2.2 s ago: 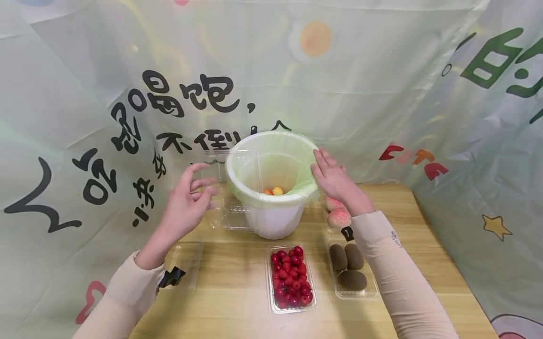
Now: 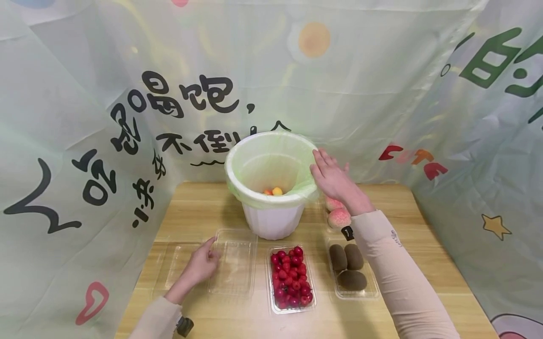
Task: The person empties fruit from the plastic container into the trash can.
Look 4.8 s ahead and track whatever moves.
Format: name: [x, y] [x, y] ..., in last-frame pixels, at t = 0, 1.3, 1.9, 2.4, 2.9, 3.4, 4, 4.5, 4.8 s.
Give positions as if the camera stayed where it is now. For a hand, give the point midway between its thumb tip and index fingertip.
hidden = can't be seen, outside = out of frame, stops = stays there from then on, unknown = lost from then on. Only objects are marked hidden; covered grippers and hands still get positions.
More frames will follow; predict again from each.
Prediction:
empty clear plastic tray: [233, 263] [229, 272] stops
left hand: [220, 247] [213, 256] [228, 248] [262, 259] [271, 264] [272, 266] stops

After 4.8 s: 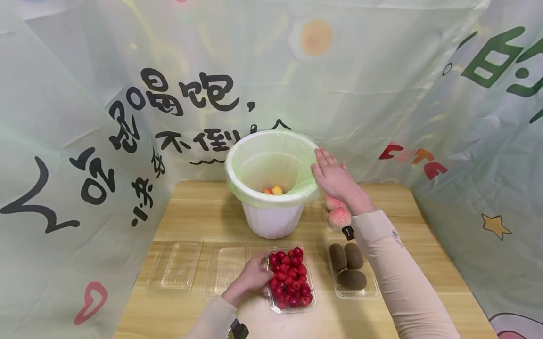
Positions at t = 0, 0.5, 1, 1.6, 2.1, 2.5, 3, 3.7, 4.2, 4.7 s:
clear plastic tray for red fruit: [289, 278] [288, 277] [283, 272] [278, 257] [277, 244] [274, 228] [273, 208] [270, 181] [271, 162] [268, 149]
bunch of red cherries and berries: [289, 278] [288, 277] [283, 272] [277, 256] [277, 243] [274, 227] [272, 206] [268, 179] [271, 160] [269, 150]
left hand: [275, 266] [274, 263] [269, 252] [259, 235] [258, 221] [253, 206] [253, 190] [250, 166] [252, 148] [253, 136]

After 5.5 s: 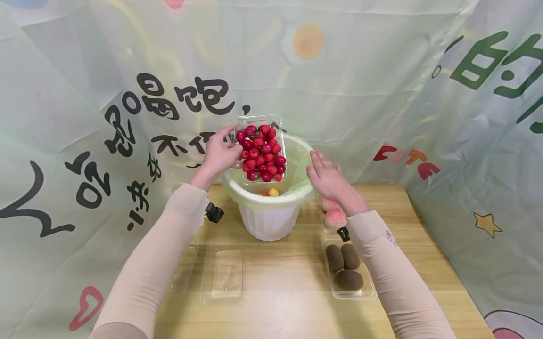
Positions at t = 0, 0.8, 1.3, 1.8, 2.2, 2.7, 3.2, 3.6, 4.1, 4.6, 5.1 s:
clear plastic tray for red fruit: [260, 150] [261, 145] [261, 143] [260, 143] [261, 143] [261, 142] [261, 141] [261, 140] [260, 139] [259, 137] [257, 135]

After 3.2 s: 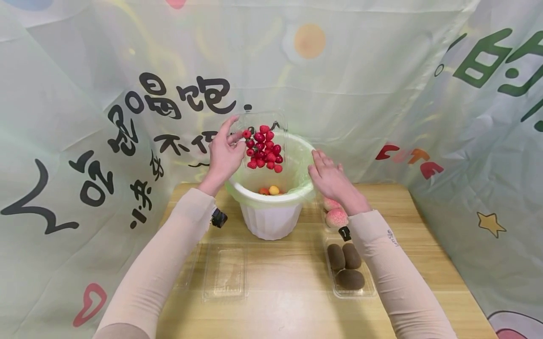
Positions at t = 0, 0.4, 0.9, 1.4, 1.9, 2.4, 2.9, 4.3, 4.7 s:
clear plastic tray for red fruit: [262, 140] [262, 139] [261, 138] [261, 136] [259, 134] stops
bunch of red cherries and berries: [263, 149] [263, 147] [262, 146] [261, 144] [260, 142] [260, 146] [259, 154] [266, 191] [266, 191]
left hand: [243, 129] [243, 128] [242, 128] [241, 127] [239, 125] stops

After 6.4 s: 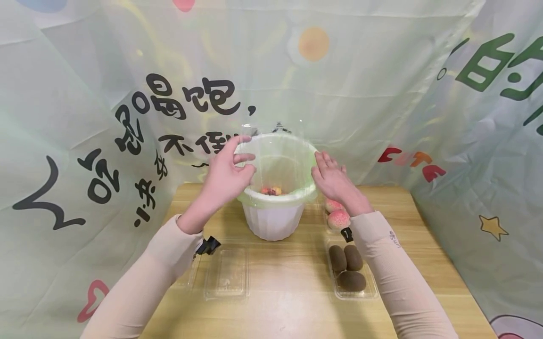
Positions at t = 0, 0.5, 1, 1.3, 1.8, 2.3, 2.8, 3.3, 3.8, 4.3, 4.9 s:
clear plastic tray for red fruit: [275, 160] [281, 204] [282, 234] [283, 247] [287, 261] [286, 265] [289, 273] [289, 276] stops
left hand: [256, 152] [264, 186] [266, 214] [268, 226] [274, 242] [274, 250] [277, 259] [277, 264] [275, 265] [273, 264] [250, 235]

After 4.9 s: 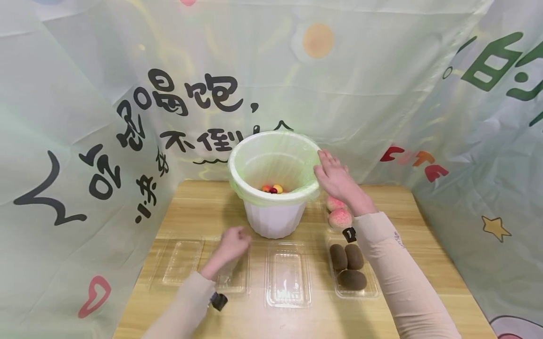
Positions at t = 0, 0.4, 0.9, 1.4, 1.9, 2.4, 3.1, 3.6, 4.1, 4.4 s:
left hand: [251, 233] [220, 173] [238, 145] [246, 147] stops
right hand: [322, 156] [332, 157] [352, 172] [358, 187] [365, 202] [364, 212] [359, 215] [360, 216] [363, 214] [366, 208]

